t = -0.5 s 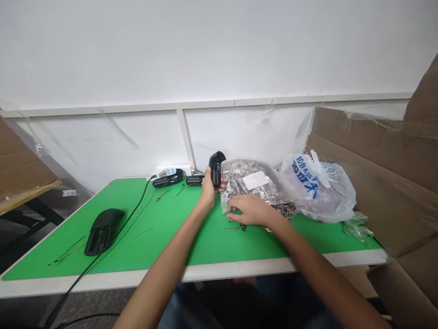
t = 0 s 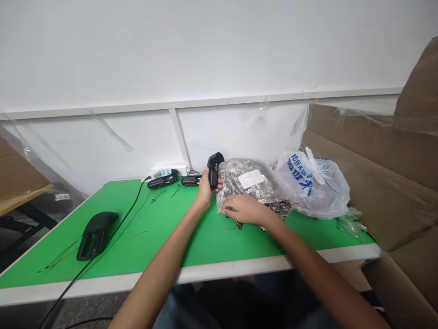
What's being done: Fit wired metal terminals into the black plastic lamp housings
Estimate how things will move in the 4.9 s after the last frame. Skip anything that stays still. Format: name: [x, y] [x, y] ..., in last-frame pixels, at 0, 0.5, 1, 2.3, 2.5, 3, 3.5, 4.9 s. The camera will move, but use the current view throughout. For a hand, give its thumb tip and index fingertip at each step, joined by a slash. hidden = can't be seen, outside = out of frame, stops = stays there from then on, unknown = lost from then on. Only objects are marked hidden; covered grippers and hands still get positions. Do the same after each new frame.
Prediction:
black plastic lamp housing: [214, 169] [216, 170] [217, 170] [219, 169] [219, 169] [220, 169] [220, 169] [226, 174]
metal terminal with red wire: [239, 226] [239, 226] [239, 226] [239, 226] [239, 226] [239, 226] [235, 226] [231, 177]
left hand: [207, 165]/[220, 175] [209, 165]/[221, 176] [210, 165]/[221, 177] [212, 165]/[223, 177] [213, 166]/[223, 177] [213, 165]/[223, 177] [214, 165]/[223, 178] [221, 168]/[232, 180]
right hand: [224, 214]/[224, 216] [232, 219]/[227, 221] [234, 215]/[231, 216] [228, 219]/[226, 217] [229, 215]/[227, 218] [228, 219]/[227, 219] [236, 228]/[233, 229] [233, 181]/[230, 177]

